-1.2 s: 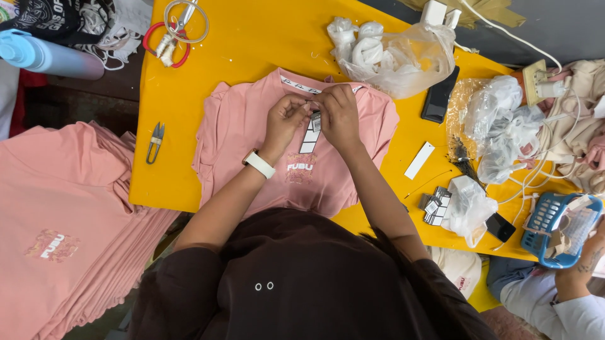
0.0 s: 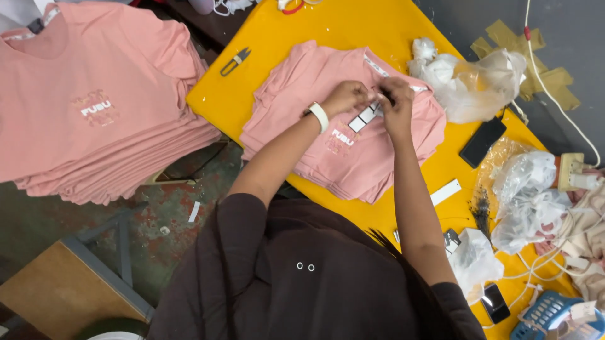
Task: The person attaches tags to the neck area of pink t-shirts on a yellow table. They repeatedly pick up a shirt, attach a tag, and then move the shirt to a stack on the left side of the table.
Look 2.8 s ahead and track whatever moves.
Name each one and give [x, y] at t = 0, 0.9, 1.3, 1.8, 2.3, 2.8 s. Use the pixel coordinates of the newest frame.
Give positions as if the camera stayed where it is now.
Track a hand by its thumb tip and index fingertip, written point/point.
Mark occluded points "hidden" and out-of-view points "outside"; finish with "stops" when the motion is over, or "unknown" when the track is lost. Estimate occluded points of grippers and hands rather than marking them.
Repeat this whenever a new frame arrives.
pink FUBU t-shirt: [347, 127] [346, 124] [173, 132] outside [92, 93] [97, 104]
left hand: [366, 95]/[368, 93] [235, 100]/[234, 105] outside outside [51, 169]/[37, 144] [55, 168]/[34, 152]
right hand: [379, 95]/[388, 83] [451, 202]/[451, 200] [373, 77]/[385, 42] outside [170, 118]/[151, 104] [165, 122]/[151, 105]

